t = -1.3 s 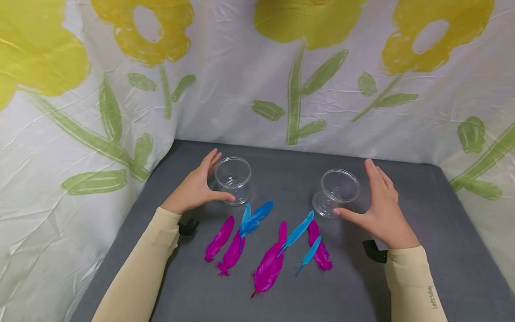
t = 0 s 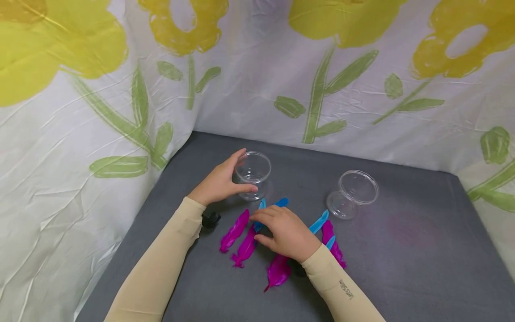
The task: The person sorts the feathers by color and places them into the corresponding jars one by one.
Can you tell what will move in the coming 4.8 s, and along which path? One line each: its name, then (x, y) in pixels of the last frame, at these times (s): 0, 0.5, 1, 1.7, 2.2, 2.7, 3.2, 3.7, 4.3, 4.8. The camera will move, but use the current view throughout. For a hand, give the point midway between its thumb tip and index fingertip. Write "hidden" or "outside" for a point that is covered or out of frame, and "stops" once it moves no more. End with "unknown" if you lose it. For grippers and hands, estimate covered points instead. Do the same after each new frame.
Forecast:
dark blue feather: (275, 207) (276, 206) (278, 205) (286, 204) (283, 190) (257, 173) (260, 174) (264, 176) (258, 181) (259, 185)
right hand: (248, 227) (250, 226) (250, 229) (269, 206) (267, 190) (240, 176) (239, 173) (244, 173) (247, 176) (252, 216)

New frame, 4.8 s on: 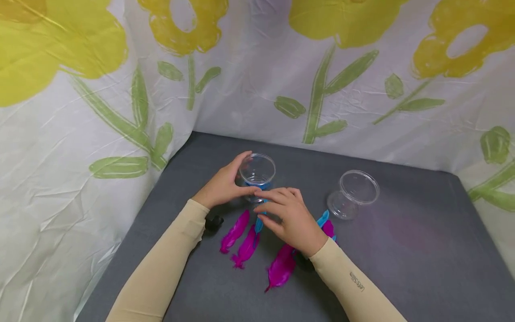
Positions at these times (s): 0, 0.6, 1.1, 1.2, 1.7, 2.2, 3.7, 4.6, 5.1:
small light blue feather: (259, 222) (264, 213) (264, 211) (264, 210) (266, 210) (272, 211) (274, 212) (270, 173) (262, 164)
right hand: (253, 216) (250, 242) (249, 242) (249, 242) (249, 239) (247, 237) (259, 214) (267, 164) (261, 153)

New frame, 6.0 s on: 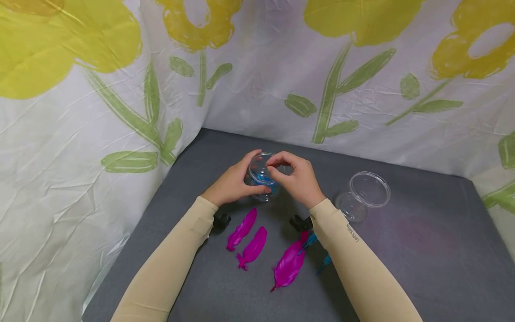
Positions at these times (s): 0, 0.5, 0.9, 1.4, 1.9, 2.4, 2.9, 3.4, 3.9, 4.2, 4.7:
light blue feather: (324, 230) (324, 230) (324, 230) (324, 230) (332, 222) (331, 220) (332, 222) (334, 222) (334, 222) (336, 222) hidden
long light blue feather: (311, 241) (311, 241) (311, 241) (311, 241) (337, 219) (334, 217) (320, 212) (313, 210) (306, 211) stops
small magenta feather: (304, 237) (304, 237) (304, 237) (304, 237) (304, 237) (304, 237) (304, 237) (309, 227) (307, 228) stops
right hand: (263, 167) (270, 174) (284, 202) (302, 240) (301, 247) (301, 247) (303, 246) (303, 244) (304, 244) (305, 243) (305, 238)

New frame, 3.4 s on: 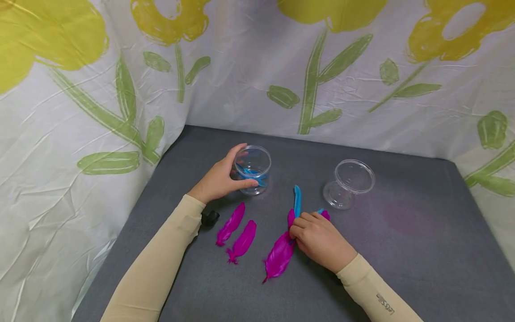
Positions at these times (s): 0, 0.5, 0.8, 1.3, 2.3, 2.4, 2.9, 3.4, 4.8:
light blue feather: (319, 212) (320, 212) (322, 212) hidden hidden (300, 223) (290, 196) (264, 169) (253, 170)
right hand: (291, 236) (292, 236) (293, 234) (291, 230) (288, 226) (285, 223) (273, 195) (260, 159) (249, 158)

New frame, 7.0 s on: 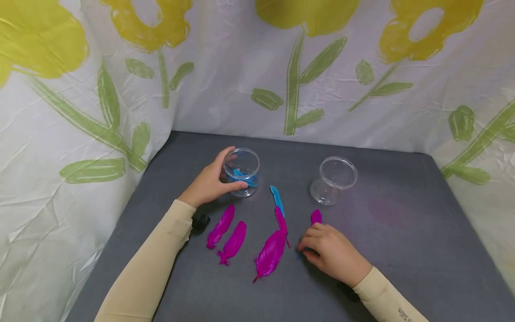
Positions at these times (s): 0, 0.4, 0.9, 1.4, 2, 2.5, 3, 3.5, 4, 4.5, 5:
slim light blue feather: (303, 253) (301, 253) hidden hidden hidden (293, 229) (269, 210) (249, 182) (245, 169) (241, 166) (240, 171)
right hand: (297, 252) (297, 253) (298, 251) (298, 249) (294, 249) (280, 233) (255, 213) (245, 176) (239, 160) (234, 154) (234, 160)

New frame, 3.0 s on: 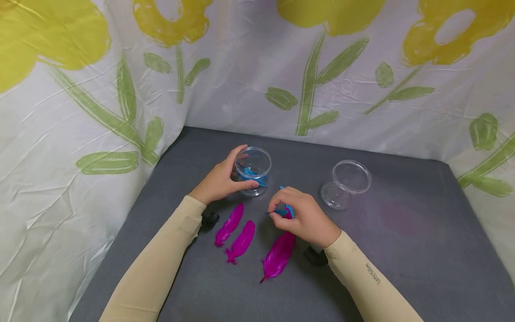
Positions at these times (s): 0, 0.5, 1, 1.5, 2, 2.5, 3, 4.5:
slim light blue feather: (282, 212) (263, 182) (260, 169) (255, 166) (253, 170) (251, 175) hidden hidden
right hand: (267, 213) (259, 176) (253, 159) (248, 153) (247, 159) (251, 165) (268, 175) (287, 221)

